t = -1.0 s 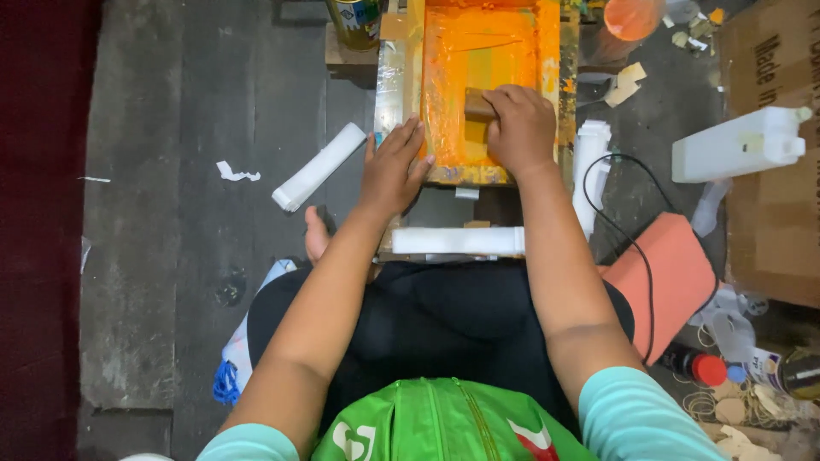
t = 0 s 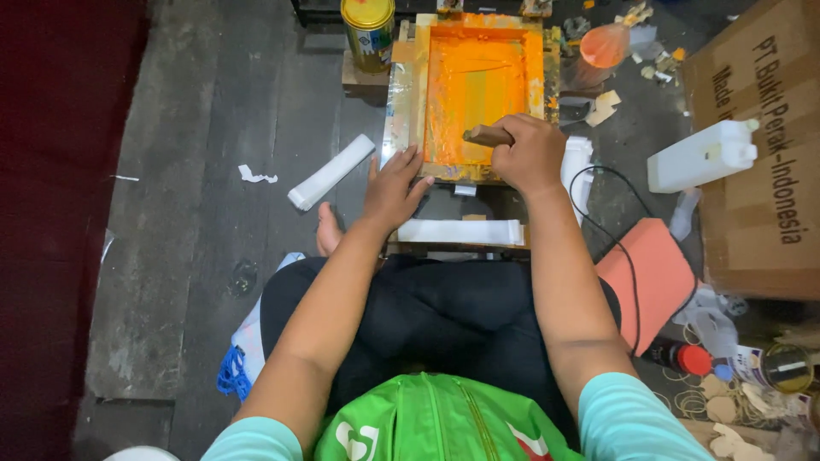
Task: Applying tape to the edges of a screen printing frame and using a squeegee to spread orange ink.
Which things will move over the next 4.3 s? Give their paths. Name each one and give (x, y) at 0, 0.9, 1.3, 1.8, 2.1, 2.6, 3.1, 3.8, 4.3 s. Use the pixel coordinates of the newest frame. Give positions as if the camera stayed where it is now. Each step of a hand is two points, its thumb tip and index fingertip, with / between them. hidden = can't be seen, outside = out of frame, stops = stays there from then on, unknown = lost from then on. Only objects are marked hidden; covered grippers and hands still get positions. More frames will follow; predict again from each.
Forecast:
wooden squeegee: (488, 136) (479, 155) (486, 134) (479, 111) (475, 142) (475, 148) (480, 102) (486, 143) (482, 103)
left hand: (434, 177)/(422, 153) (433, 177)/(421, 149) (430, 173)/(420, 150) (437, 147)/(423, 123) (429, 164)/(418, 135) (430, 173)/(417, 150) (429, 149)/(425, 126) (428, 171)/(419, 149) (432, 154)/(425, 129)
right hand: (513, 147)/(492, 141) (495, 163)/(484, 162) (506, 147)/(489, 141) (494, 124)/(483, 104) (488, 153)/(478, 140) (491, 153)/(477, 142) (496, 113)/(485, 92) (501, 152)/(497, 152) (501, 115)/(489, 95)

